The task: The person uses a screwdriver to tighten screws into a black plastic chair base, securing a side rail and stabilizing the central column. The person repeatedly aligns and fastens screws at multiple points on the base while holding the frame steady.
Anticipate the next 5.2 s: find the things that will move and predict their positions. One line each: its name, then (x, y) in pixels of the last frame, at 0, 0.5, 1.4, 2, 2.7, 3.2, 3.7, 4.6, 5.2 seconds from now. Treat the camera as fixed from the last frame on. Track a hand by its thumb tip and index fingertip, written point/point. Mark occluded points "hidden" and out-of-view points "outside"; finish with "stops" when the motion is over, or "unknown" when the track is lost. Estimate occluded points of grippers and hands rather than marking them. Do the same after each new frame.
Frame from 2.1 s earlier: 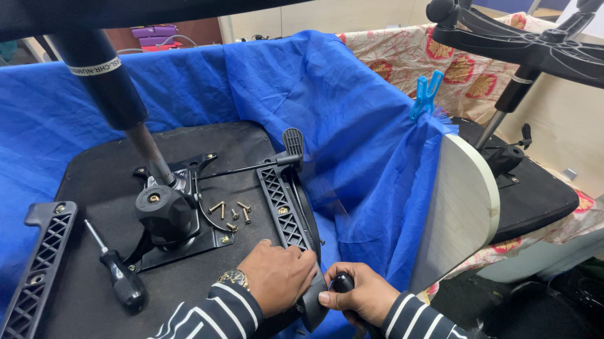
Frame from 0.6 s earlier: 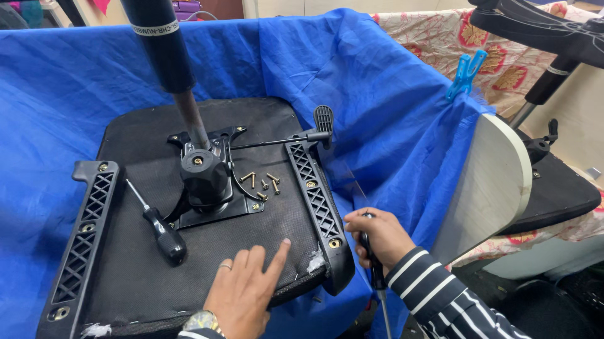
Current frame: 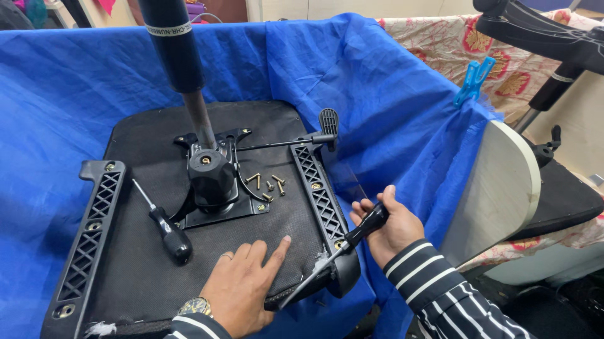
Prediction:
large black-handled flathead screwdriver: (351, 240) (384, 252) (312, 201) (286, 198) (250, 188) (247, 136) (266, 135) (338, 108) (279, 150)
brass screw: hidden (247, 236) (265, 183) stops
left hand: (268, 319)/(289, 235) (258, 234)/(265, 220) (269, 232)/(271, 235) (171, 178)/(208, 206) (216, 190)/(224, 207) (222, 191)/(229, 210) (221, 188)/(224, 210) (226, 198)/(227, 213) (229, 196)/(228, 212)
right hand: (383, 187)/(371, 198) (365, 204)/(363, 197) (337, 167)/(338, 170) (281, 215)/(287, 211) (219, 205)/(230, 191) (214, 166)/(225, 148) (235, 163)/(246, 145) (287, 123)/(310, 121) (236, 172)/(261, 168)

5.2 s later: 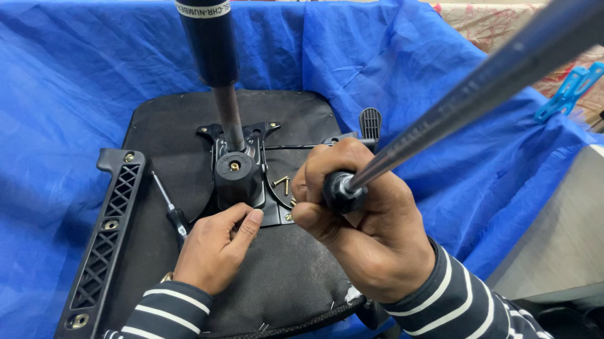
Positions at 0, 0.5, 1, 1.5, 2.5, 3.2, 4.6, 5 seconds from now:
large black-handled flathead screwdriver: (347, 188) (325, 178) (342, 182) (428, 166) (418, 139) (405, 136) (397, 122) (393, 114)
left hand: (259, 212)/(255, 226) (264, 215)/(259, 222) (267, 229)/(260, 226) (312, 232)/(308, 218) (359, 229)/(340, 179) (364, 231)/(342, 174) unknown
right hand: (290, 214)/(321, 209) (299, 210)/(312, 197) (353, 220)/(356, 190) (462, 144)/(496, 124) (412, 103)/(456, 85) (398, 100)/(434, 72) (432, 34)/(425, 66) (427, 18)/(408, 39)

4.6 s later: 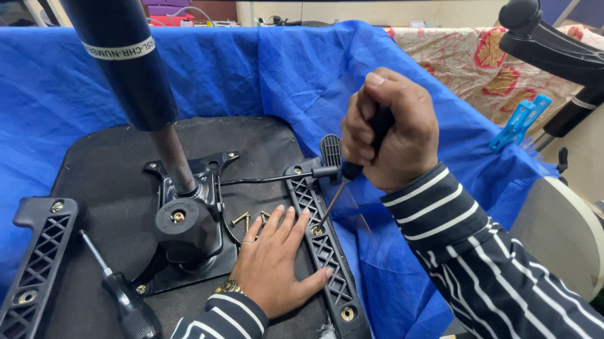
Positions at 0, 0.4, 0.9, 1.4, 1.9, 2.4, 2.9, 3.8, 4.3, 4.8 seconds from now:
large black-handled flathead screwdriver: (351, 169) (345, 163) (351, 164) (342, 174) (326, 169) (349, 169) (347, 169) (354, 170) (357, 172) (346, 176)
right hand: (378, 78)/(375, 110) (370, 64)/(354, 84) (391, 53)/(365, 100) (365, 62)/(362, 109) (326, 58)/(326, 100) (386, 56)/(363, 95) (381, 57)/(365, 101) (403, 60)/(382, 110) (409, 63)/(386, 113) (384, 70)/(365, 123)

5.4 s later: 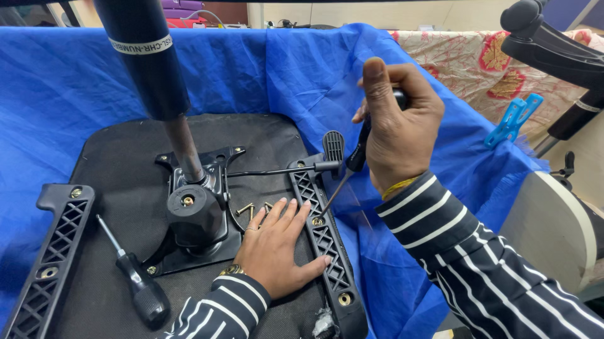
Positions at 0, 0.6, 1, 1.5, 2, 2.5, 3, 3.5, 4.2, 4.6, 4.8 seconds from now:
large black-handled flathead screwdriver: (357, 159) (349, 156) (359, 164) (348, 163) (348, 168) (351, 173) (343, 182) (353, 170) (349, 163) (358, 163) (350, 166)
brass screw: (317, 221) (319, 221) (322, 223) (322, 226) (324, 228) (325, 228) (324, 227) (325, 228) stops
right hand: (371, 63)/(370, 93) (360, 68)/(363, 102) (378, 86)/(365, 100) (386, 53)/(354, 103) (390, 43)/(372, 108) (376, 90)/(361, 96) (343, 102)/(342, 144) (364, 108)/(366, 98) (366, 110)/(366, 82) (371, 99)/(367, 80) (366, 112)/(350, 99)

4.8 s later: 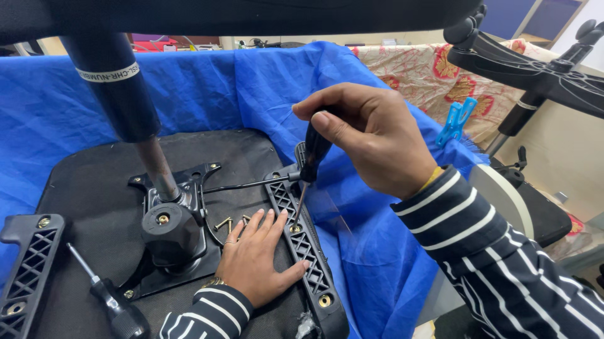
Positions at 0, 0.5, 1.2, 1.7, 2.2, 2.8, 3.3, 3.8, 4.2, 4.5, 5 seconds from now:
large black-handled flathead screwdriver: (310, 170) (310, 188) (302, 175) (312, 168) (310, 167) (311, 166) (312, 166) (312, 164) (308, 162) (311, 163) (312, 167)
right hand: (319, 121)/(305, 111) (314, 109)/(302, 114) (301, 129)/(296, 108) (320, 116)/(317, 93) (317, 123)/(316, 95) (308, 125)/(320, 93) (323, 119)/(317, 89) (311, 113)/(318, 92) (309, 111)/(317, 87) (310, 116)/(317, 88) (318, 118)/(321, 93)

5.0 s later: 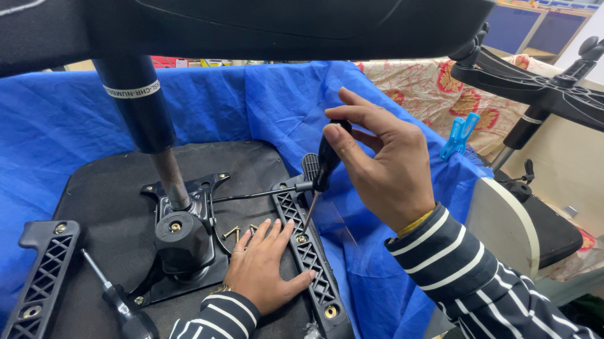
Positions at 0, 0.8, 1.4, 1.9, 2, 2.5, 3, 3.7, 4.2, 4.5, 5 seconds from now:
right hand: (327, 134)/(329, 112) (314, 141)/(331, 116) (327, 133)/(324, 104) (321, 138)/(323, 111) (322, 137)/(316, 111) (327, 137)/(329, 118) (325, 139)/(327, 117) (329, 134)/(332, 108) (336, 123)/(334, 99) (337, 123)/(333, 107) (332, 128)/(332, 110)

